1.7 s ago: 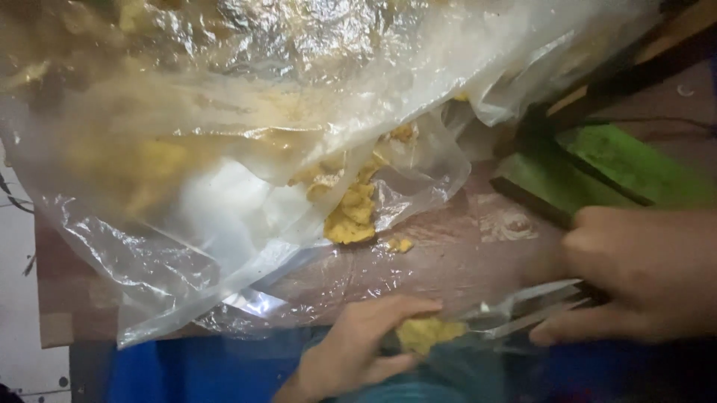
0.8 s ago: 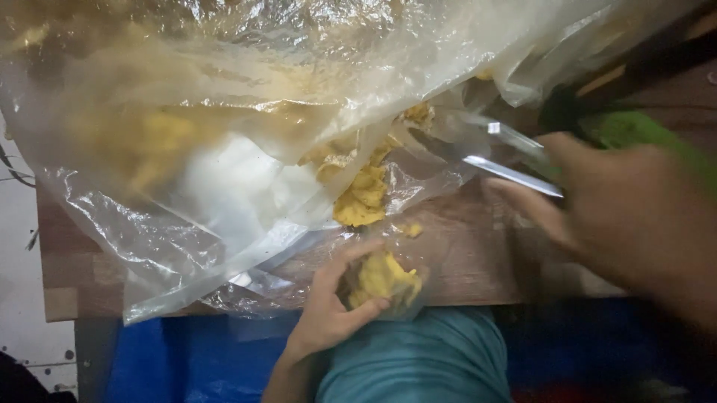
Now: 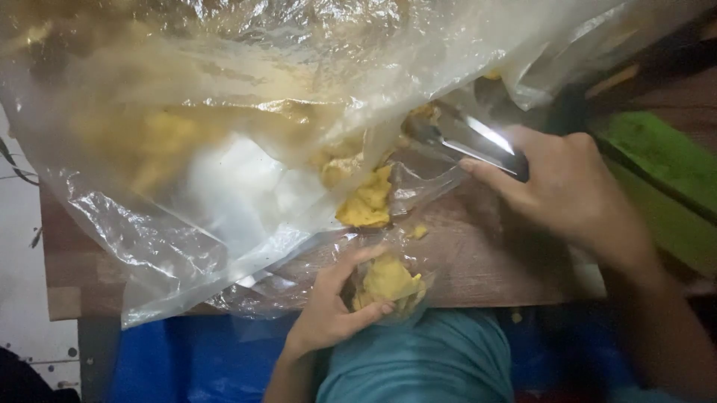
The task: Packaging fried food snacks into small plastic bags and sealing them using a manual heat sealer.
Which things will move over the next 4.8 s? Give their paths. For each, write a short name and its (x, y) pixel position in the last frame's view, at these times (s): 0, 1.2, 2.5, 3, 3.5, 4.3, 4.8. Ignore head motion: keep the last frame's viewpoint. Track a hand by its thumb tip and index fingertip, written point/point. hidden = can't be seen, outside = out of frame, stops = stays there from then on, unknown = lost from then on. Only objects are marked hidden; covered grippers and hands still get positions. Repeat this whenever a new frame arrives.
metal tongs: (468, 140) (520, 168) (586, 327) (578, 279) (552, 252) (506, 207) (496, 208)
small clear plastic bag: (389, 284) (384, 285) (454, 341) (438, 306) (396, 282) (437, 274) (442, 298)
yellow fried cracker: hidden (465, 113) (472, 354) (442, 308) (396, 280) (437, 274) hidden
left hand: (392, 305)/(385, 250) (393, 303)/(386, 246) (437, 366)/(451, 303) (439, 338)/(442, 276) (401, 309)/(389, 248) (449, 304)/(422, 243) (434, 262)/(443, 244)
right hand: (468, 171)/(496, 163) (551, 196)/(535, 203) (618, 353)/(640, 335) (589, 309)/(588, 282) unknown

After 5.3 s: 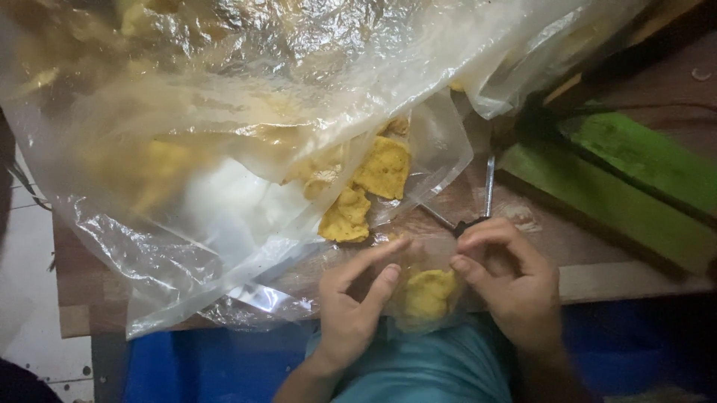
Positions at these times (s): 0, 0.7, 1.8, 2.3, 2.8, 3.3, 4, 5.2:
small clear plastic bag: (427, 291) (427, 301) (425, 288) (425, 280) (421, 277) (422, 274) (477, 258) outside
left hand: (395, 267)/(405, 243) (384, 268)/(388, 266) (377, 262)/(378, 255) (372, 250)/(375, 246) (376, 249)/(374, 243) (376, 247)/(375, 243) (420, 233)/(419, 231) outside
right hand: (458, 259)/(465, 247) (476, 299)/(489, 291) (481, 255)/(488, 252) (484, 237)/(472, 236) (478, 237)/(481, 234) (477, 237)/(477, 236) (553, 235)/(561, 237) outside

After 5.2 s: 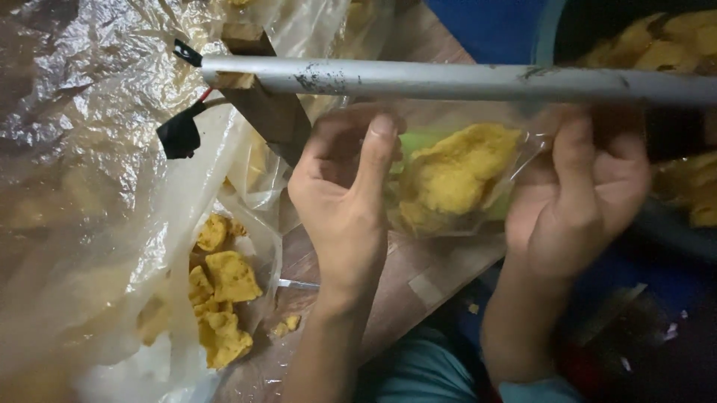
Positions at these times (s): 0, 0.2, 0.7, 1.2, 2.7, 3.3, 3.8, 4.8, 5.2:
small clear plastic bag: (457, 170) (458, 170) (453, 181) (401, 252) (524, 374) hidden hidden hidden hidden
left hand: (385, 121)/(389, 119) (385, 117)/(391, 119) (383, 137)/(386, 133) (347, 259)/(348, 257) (478, 326)/(480, 322) (319, 323)/(335, 308) unknown
right hand: (571, 127)/(597, 96) (572, 127)/(596, 94) (559, 134)/(578, 110) (478, 238)/(483, 209) outside/(503, 346) outside/(716, 210) (624, 288)/(604, 259) outside outside

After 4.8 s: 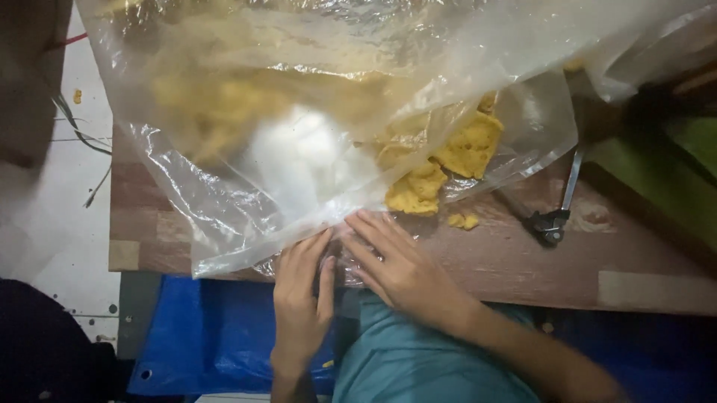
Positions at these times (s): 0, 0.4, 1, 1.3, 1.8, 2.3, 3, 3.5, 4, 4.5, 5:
small clear plastic bag: (347, 237) (356, 264) (364, 276) (365, 277) (383, 266) (487, 281) (437, 303) (432, 291) (445, 296) (446, 305) (469, 342)
left hand: (330, 261)/(330, 232) (341, 267)/(336, 237) (306, 320)/(331, 264) (347, 313)/(344, 272) (361, 299)/(361, 279) (347, 294)/(351, 271) (411, 293)/(404, 299) (474, 350)/(422, 262) (422, 295)/(434, 246) (467, 313)/(454, 255) (473, 361)/(495, 302)
right hand: (354, 273)/(343, 236) (378, 294)/(364, 265) (380, 306)/(370, 279) (390, 300)/(376, 291) (409, 279)/(401, 267) (556, 255)/(548, 254) (459, 289)/(460, 285) (456, 285)/(460, 285) (467, 285)/(463, 279) (502, 330)/(473, 315) (475, 369)/(457, 358)

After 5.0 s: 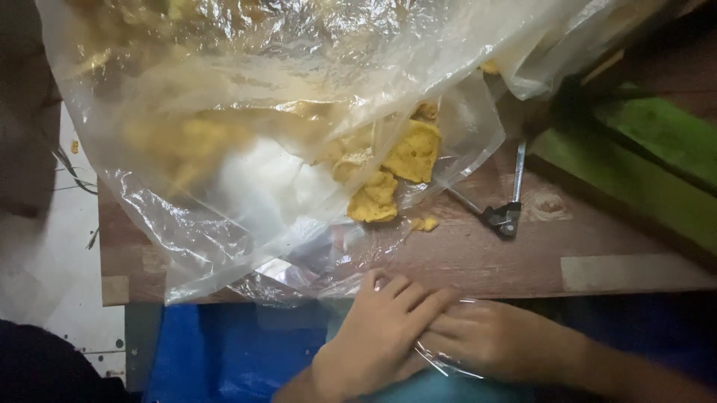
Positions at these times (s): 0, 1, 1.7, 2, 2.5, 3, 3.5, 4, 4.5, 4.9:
metal tongs: (496, 199) (496, 199) (490, 190) (504, 216) (577, 225) (453, 85) (445, 106) (435, 115) stops
small clear plastic bag: (431, 334) (435, 341) (402, 327) (402, 321) (389, 281) (356, 159) (359, 192) (357, 211) stops
left hand: (435, 352)/(455, 293) (435, 379)/(469, 309) (414, 341)/(404, 280) (411, 337)/(400, 276) (397, 288)/(389, 237) (354, 172)/(335, 118) (369, 193)/(349, 143) (380, 208)/(344, 157) (372, 219)/(336, 167) (376, 222)/(340, 172)
right hand: (436, 360)/(419, 350) (442, 379)/(409, 375) (460, 209)/(487, 212) (488, 247)/(509, 234) (586, 275)/(608, 253) (465, 123)/(460, 80) (454, 129)/(465, 77) (445, 140)/(476, 89) (437, 145)/(471, 99) (439, 129)/(455, 107)

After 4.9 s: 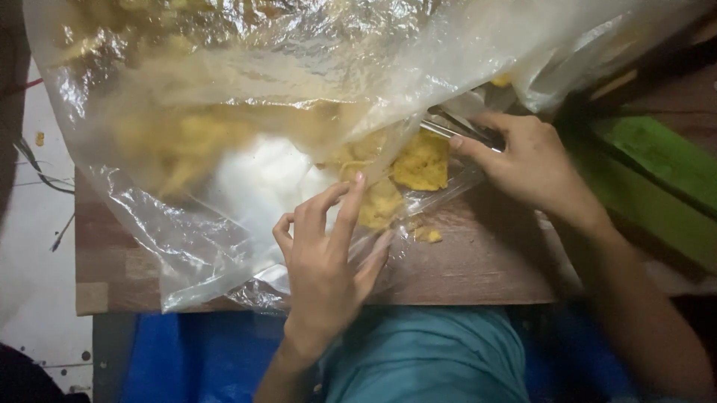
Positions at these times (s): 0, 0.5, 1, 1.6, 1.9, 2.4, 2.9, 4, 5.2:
metal tongs: (450, 125) (504, 136) (533, 152) (535, 241) (518, 251) (551, 230) (507, 137) (544, 231) (501, 269)
small clear plastic bag: (375, 224) (391, 221) (398, 217) (410, 241) (432, 248) (400, 241) (395, 236) (394, 239) (418, 254)
curled yellow fried cracker: hidden (459, 103) (471, 109) (457, 231) (437, 252) hidden hidden hidden hidden
yellow fried cracker: hidden hidden hidden hidden hidden hidden hidden (473, 199) (445, 249)
left hand: (392, 230)/(363, 178) (398, 231)/(379, 182) (407, 230)/(386, 179) (400, 243)/(412, 203) (443, 255)/(444, 215) (408, 238)/(402, 205) (406, 239)/(388, 198) (406, 240)/(385, 194) (417, 248)/(423, 215)
right hand: (454, 139)/(466, 118) (520, 166)/(525, 141) (553, 186)/(556, 154) (575, 265)/(554, 234) (539, 274)/(514, 241) (585, 276)/(572, 216) (520, 175)/(528, 116) (591, 254)/(560, 235) (545, 284)/(512, 271)

